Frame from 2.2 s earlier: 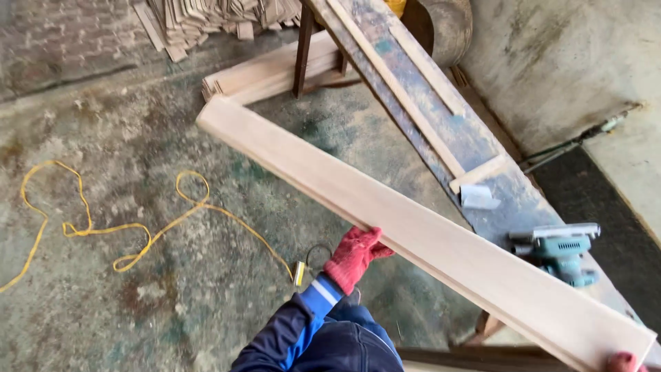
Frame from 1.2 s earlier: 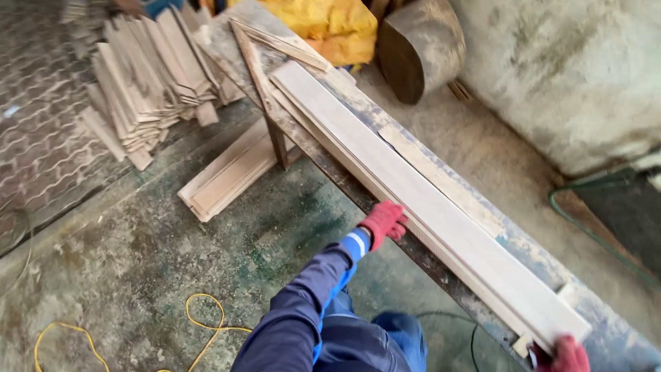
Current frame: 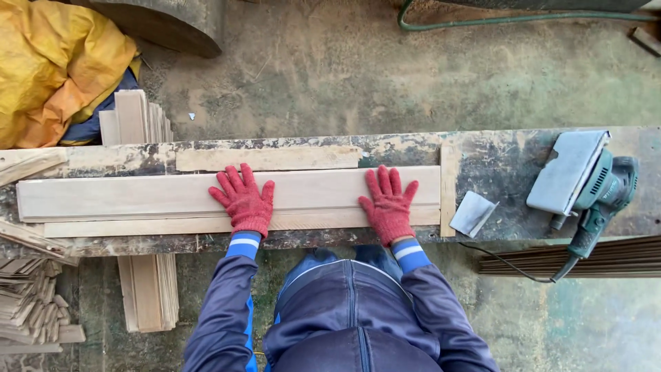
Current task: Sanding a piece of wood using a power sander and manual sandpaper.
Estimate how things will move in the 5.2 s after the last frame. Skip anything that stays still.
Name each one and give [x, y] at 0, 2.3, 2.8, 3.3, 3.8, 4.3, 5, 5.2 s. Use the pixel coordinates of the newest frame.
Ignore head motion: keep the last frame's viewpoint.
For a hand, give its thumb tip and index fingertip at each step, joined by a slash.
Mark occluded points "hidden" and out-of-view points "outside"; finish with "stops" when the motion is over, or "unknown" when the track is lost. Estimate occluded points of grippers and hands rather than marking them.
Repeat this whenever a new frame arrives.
long pale wooden plank: [229, 195] outside stops
teal corded power sander: [589, 191] hidden [195, 224] [160, 216] [179, 194] [93, 204] [43, 211] [78, 201]
left hand: [272, 181]/[243, 166] [251, 320]/[261, 288] [197, 353]/[218, 313] [124, 248]/[151, 228] [126, 219]/[156, 200] [38, 212]/[94, 198] [7, 211]/[69, 201] [38, 204]/[99, 195]

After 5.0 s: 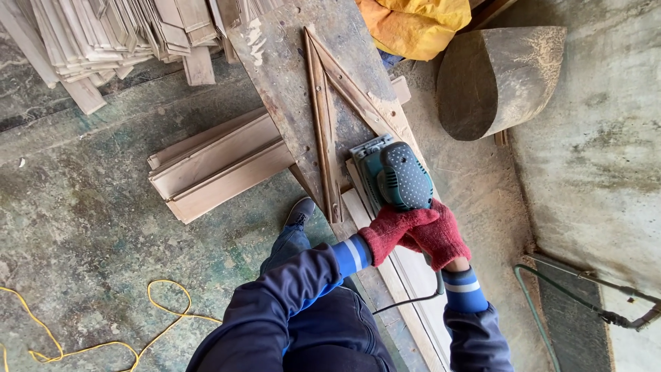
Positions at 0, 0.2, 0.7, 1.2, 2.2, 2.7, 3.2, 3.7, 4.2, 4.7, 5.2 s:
teal corded power sander: [395, 176] [412, 204] [444, 297] [463, 357] [380, 179] [384, 180] [420, 294] outside outside [414, 291] [417, 284]
left hand: [436, 211]/[422, 212] [453, 242]/[435, 239] [484, 360]/[478, 338] outside [421, 210]/[411, 210] [421, 217]/[414, 218] [459, 347]/[445, 330] outside outside [454, 336]/[434, 313] [455, 335]/[437, 314]
right hand: [414, 204]/[410, 206] [432, 233]/[421, 236] [449, 346]/[456, 325] outside [402, 208]/[397, 211] [399, 222]/[399, 214] [425, 335]/[433, 323] outside outside [437, 324]/[430, 322] [436, 321]/[430, 317]

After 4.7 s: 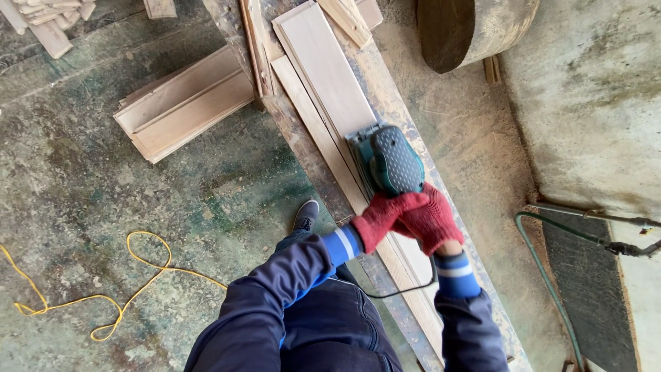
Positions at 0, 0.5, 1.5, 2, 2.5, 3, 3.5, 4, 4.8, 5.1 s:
teal corded power sander: [387, 161] [390, 156] outside [451, 332] [410, 235] [409, 205] [442, 308] outside [471, 353] outside
left hand: [428, 191]/[414, 192] [430, 191]/[417, 192] outside outside [444, 279]/[428, 265] [445, 250]/[431, 242] [476, 364]/[453, 342] outside outside outside
right hand: [413, 192]/[407, 197] [413, 191]/[409, 195] outside outside/[459, 364] [427, 272]/[421, 270] [410, 249]/[420, 242] [438, 355]/[451, 341] outside outside outside

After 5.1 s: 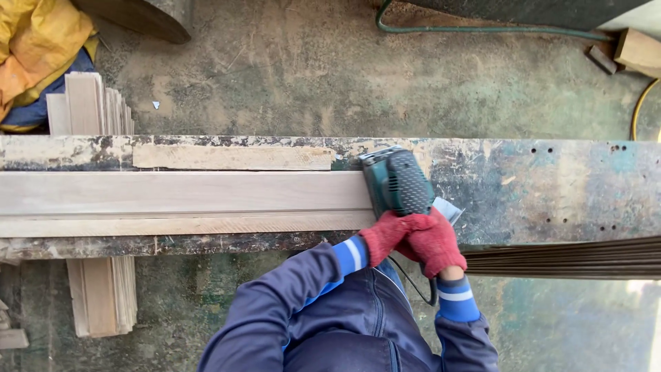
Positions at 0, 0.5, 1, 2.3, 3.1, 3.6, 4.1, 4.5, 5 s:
teal corded power sander: [399, 183] [408, 180] [329, 194] [425, 183] [296, 207] [198, 195] [84, 205] [102, 204] [187, 187]
left hand: [435, 219]/[431, 216] [460, 219]/[438, 218] [369, 234]/[363, 222] [470, 220]/[447, 223] [304, 251]/[318, 239] [202, 228]/[230, 221] [106, 198]/[139, 194] [114, 201]/[144, 196] [155, 223]/[210, 209]
right hand: [413, 211]/[412, 213] [416, 215]/[414, 214] [348, 229]/[350, 224] [424, 220]/[427, 216] [322, 242]/[329, 231] [223, 221]/[238, 218] [96, 216]/[126, 203] [133, 208]/[146, 203] [228, 220]/[239, 206]

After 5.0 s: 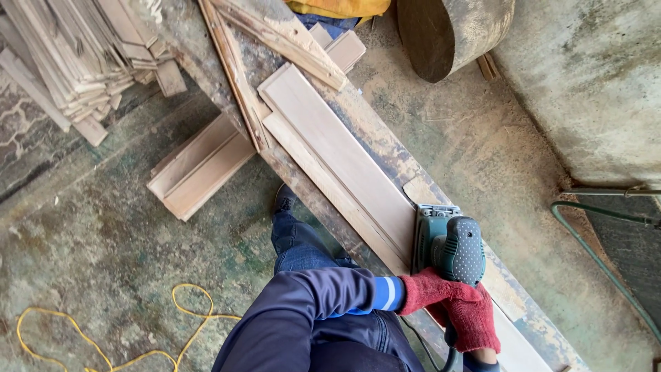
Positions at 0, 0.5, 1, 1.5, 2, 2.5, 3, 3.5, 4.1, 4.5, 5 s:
teal corded power sander: [450, 246] [389, 154] [326, 73] [322, 89] [394, 176] [476, 274] [540, 366] outside [537, 371] [485, 305] [461, 289]
left hand: [473, 295]/[468, 289] [402, 192]/[401, 203] [363, 106]/[353, 122] [327, 132]/[331, 142] [385, 207]/[387, 216] [463, 296]/[459, 299] outside outside outside [529, 347]/[512, 328] [491, 322]/[483, 312]
right hand: [444, 290]/[454, 283] [384, 201]/[392, 199] [327, 103]/[335, 107] [317, 126]/[328, 131] [392, 212]/[390, 214] [473, 310]/[460, 302] outside outside outside [501, 339]/[497, 328] [469, 319]/[468, 308]

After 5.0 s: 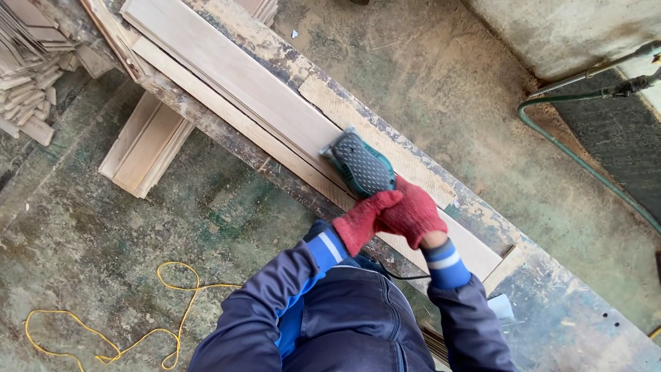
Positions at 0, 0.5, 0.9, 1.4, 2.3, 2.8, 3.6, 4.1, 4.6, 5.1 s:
teal corded power sander: [360, 165] [467, 256] [569, 317] outside [605, 337] [629, 347] hidden hidden hidden hidden
small grey sandpaper piece: [501, 308] [501, 308] [501, 308] [501, 308] [501, 308] [522, 322] [385, 204] [289, 107] [262, 84] [278, 88]
left hand: [401, 192]/[398, 189] [498, 312]/[489, 302] outside [467, 278]/[468, 268] [472, 288]/[469, 281] [414, 276]/[413, 267] [176, 241]/[182, 235] [112, 141]/[120, 134] [212, 25]/[213, 30] [199, 12]/[201, 21]
right hand: [378, 197]/[383, 189] [469, 303]/[477, 294] [541, 355]/[541, 349] outside [592, 365]/[590, 367] [523, 318]/[547, 314] [415, 193]/[417, 185] [305, 120]/[314, 101] [278, 106]/[293, 87] [289, 110]/[318, 104]

